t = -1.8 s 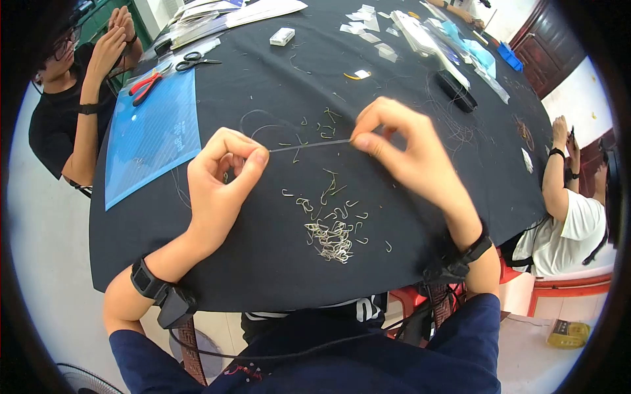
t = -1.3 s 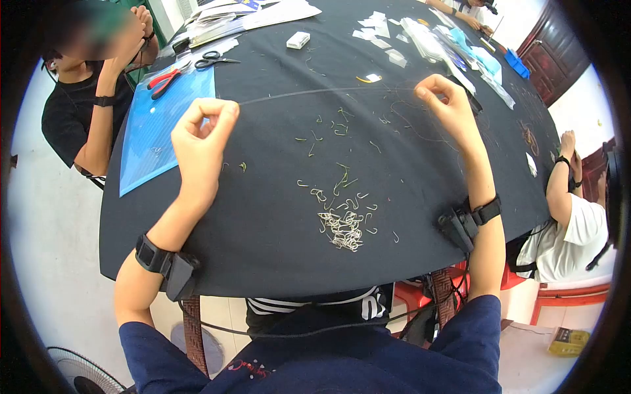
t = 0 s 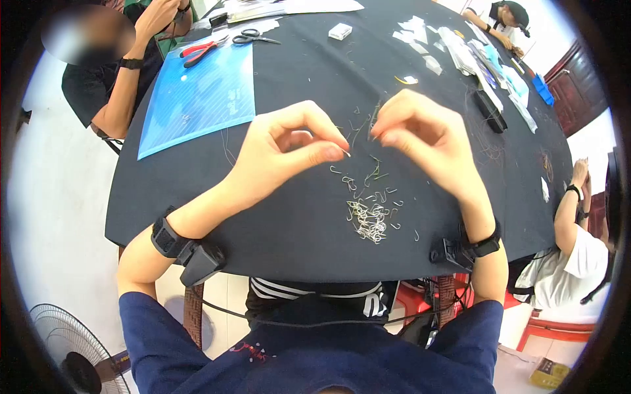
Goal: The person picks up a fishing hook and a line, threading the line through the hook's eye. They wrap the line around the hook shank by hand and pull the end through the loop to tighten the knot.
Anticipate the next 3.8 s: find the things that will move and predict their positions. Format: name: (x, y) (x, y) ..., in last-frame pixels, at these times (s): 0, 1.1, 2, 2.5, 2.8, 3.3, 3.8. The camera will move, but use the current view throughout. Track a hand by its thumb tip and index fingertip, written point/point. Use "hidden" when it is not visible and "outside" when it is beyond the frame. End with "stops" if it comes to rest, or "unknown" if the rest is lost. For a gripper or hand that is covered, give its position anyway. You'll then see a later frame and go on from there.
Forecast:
thin dark fishing line: (361, 128) (365, 123) (371, 124) (371, 122) (369, 122) (369, 126) (377, 124)
small silver fishing hook: (346, 153) (352, 184) (354, 190) (355, 187) (354, 171) stops
left hand: (339, 153)/(337, 148) (347, 178)/(343, 150) (349, 190)/(350, 163) (346, 193)/(345, 171) (342, 175)/(337, 164) stops
right hand: (383, 137)/(377, 130) (373, 172)/(367, 162) (365, 183)/(359, 173) (360, 179)/(364, 162) (362, 165)/(361, 160) (359, 173)/(356, 171) (358, 175)/(360, 171)

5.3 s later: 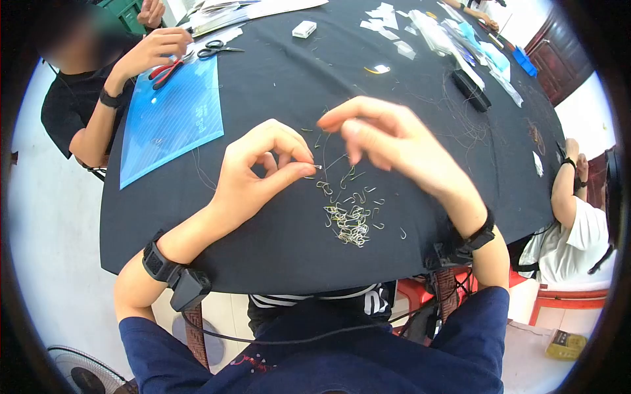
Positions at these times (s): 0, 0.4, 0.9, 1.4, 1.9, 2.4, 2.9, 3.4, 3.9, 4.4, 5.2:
thin dark fishing line: (327, 140) (340, 118) (339, 117) (350, 114) (359, 115) (354, 114) (336, 118) stops
right hand: (343, 128)/(328, 128) (325, 175)/(326, 175) (328, 169)/(332, 172) (434, 68)/(425, 54) (521, 113)/(515, 107) (387, 100)/(369, 105) (333, 157)/(327, 155) (330, 164)/(331, 166) (331, 165)/(329, 168) (331, 166)/(330, 168) (333, 167)/(332, 163)

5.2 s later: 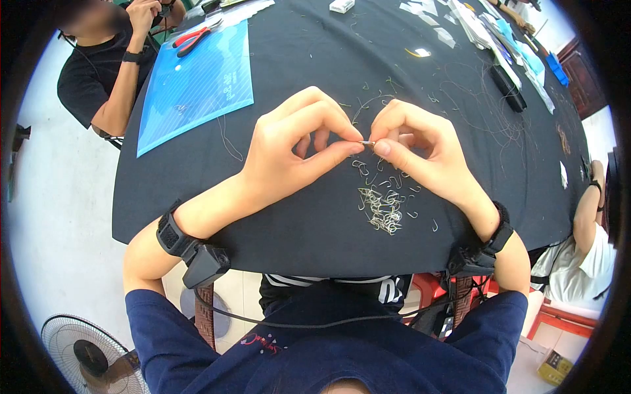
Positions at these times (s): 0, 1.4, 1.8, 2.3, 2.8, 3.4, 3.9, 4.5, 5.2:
small silver fishing hook: (367, 143) (365, 150) (367, 151) (372, 164) (373, 173) (370, 161) (369, 170) stops
left hand: (354, 148)/(352, 138) (350, 154)/(343, 149) (350, 156)/(345, 150) (353, 163)/(354, 152) (356, 177)/(360, 161) (352, 164)/(348, 156) (349, 173)/(353, 162) stops
right hand: (376, 147)/(374, 142) (374, 152)/(373, 149) (380, 143)/(376, 141) (377, 155)/(377, 154) (374, 164)/(377, 168) (381, 167)/(382, 150) (383, 170)/(379, 158) stops

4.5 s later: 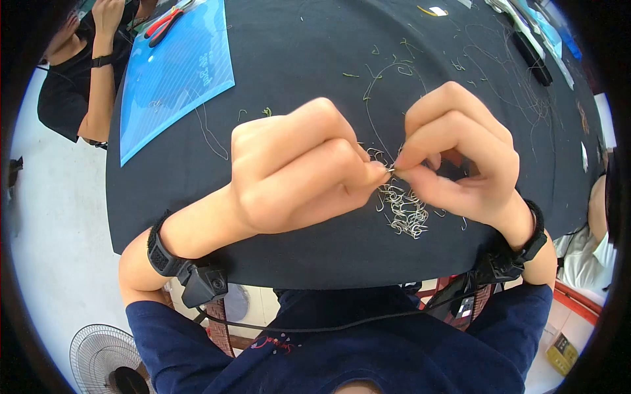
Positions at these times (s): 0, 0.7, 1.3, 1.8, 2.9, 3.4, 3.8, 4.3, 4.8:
small silver fishing hook: (391, 170) (394, 176) (395, 178) (397, 181) (394, 178) (393, 180) (395, 181) stops
left hand: (359, 169)/(370, 163) (358, 174)/(367, 167) (358, 175)/(366, 171) (357, 180)/(365, 169) (359, 182)/(363, 171) (356, 178)/(366, 169) (357, 176)/(369, 171) (363, 183)/(373, 172) (367, 180)/(374, 167)
right hand: (409, 169)/(407, 157) (410, 171)/(408, 159) (415, 177)/(413, 165) (417, 177)/(412, 165) (411, 173)/(410, 164) (405, 180)/(406, 166) (405, 180)/(406, 164) (405, 181)/(402, 152) (409, 178)/(402, 165)

